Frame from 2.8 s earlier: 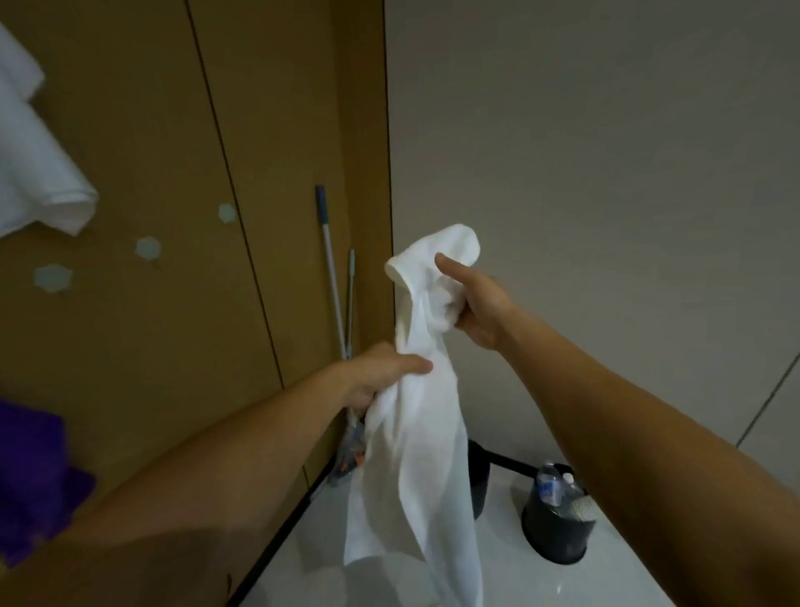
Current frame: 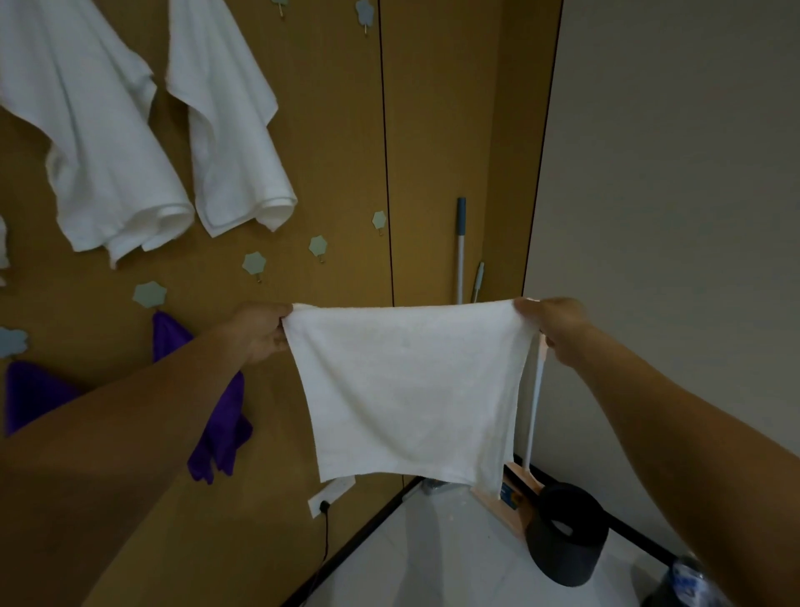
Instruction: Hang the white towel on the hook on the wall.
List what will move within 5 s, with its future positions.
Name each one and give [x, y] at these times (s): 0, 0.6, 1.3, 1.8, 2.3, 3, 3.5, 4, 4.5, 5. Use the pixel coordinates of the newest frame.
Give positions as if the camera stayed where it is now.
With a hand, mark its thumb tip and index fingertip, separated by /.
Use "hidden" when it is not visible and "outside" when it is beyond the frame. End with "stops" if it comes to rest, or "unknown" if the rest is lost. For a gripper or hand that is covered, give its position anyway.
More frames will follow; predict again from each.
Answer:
white towel: [410, 390] [396, 404] [394, 404] [374, 355] [361, 322] [353, 173] [301, 131] [298, 151] [308, 162] [302, 162]
right hand: [516, 298]/[525, 305] [499, 305]/[512, 321] [474, 313]/[496, 318] [438, 245]/[445, 245] [369, 210]/[378, 202] [357, 54]/[362, 66] outside [294, 24]/[310, 36] [301, 41]/[297, 38] [306, 57]/[296, 46]

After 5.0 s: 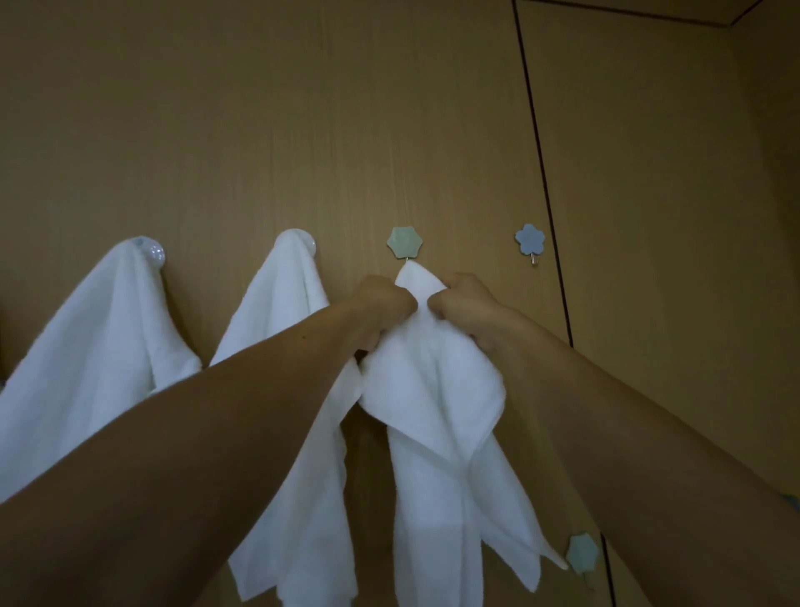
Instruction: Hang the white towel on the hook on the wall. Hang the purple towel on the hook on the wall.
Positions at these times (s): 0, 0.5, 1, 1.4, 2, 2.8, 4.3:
white towel: [440, 432] [440, 439] [441, 445] [399, 489] stops
left hand: [406, 307]/[402, 310] [420, 321]/[409, 292] [436, 355]/[395, 298] [450, 462]/[432, 371] unknown
right hand: [433, 309]/[423, 298] [438, 353]/[434, 321] [444, 378]/[467, 347] [466, 477]/[506, 393] unknown

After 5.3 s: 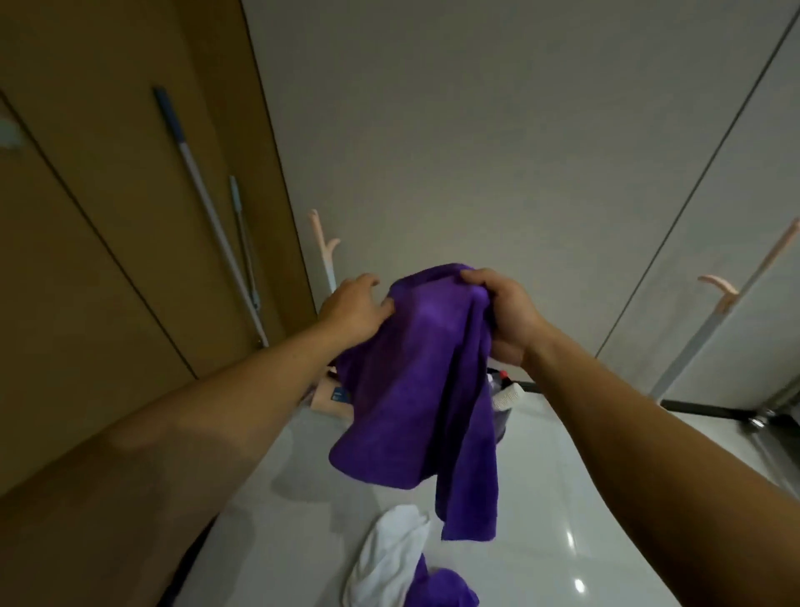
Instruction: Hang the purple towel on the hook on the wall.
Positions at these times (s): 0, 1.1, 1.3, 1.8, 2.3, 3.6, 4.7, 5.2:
purple towel with a white tag: [425, 388] [211, 499] [75, 506] outside outside outside outside outside
left hand: [391, 297]/[378, 288] [35, 403]/[44, 410] outside outside outside outside outside outside
right hand: [459, 280]/[434, 291] [327, 243]/[325, 257] [292, 247]/[292, 255] [221, 233]/[225, 235] [186, 220]/[188, 236] [91, 241]/[121, 238] outside outside

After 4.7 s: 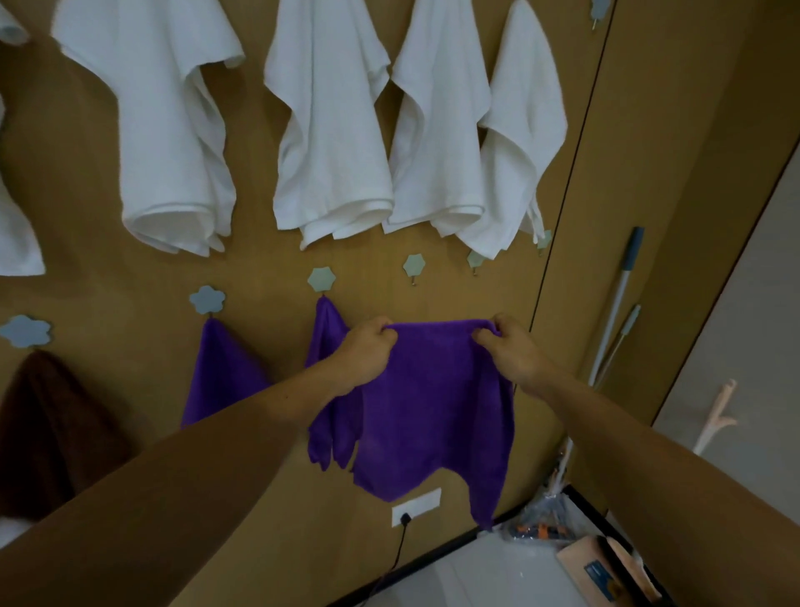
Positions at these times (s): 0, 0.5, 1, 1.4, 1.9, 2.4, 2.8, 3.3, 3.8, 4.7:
purple towel with a white tag: [431, 407] [433, 360] [416, 339] [417, 358] [424, 355] [420, 366] [420, 362] [429, 355] stops
left hand: [389, 331]/[398, 343] [418, 288]/[411, 295] [394, 280]/[384, 287] [410, 313]/[409, 322] [421, 303]/[404, 286] [400, 329]/[405, 325] [418, 332]/[400, 317] [437, 367]/[423, 328] [607, 563]/[609, 502] outside
right hand: [475, 332]/[480, 339] [448, 285]/[449, 296] [428, 274]/[433, 283] [428, 315]/[438, 326] [420, 310]/[417, 291] [430, 320]/[422, 316] [431, 335]/[436, 321] [475, 381]/[492, 364] [646, 597]/[662, 583] outside

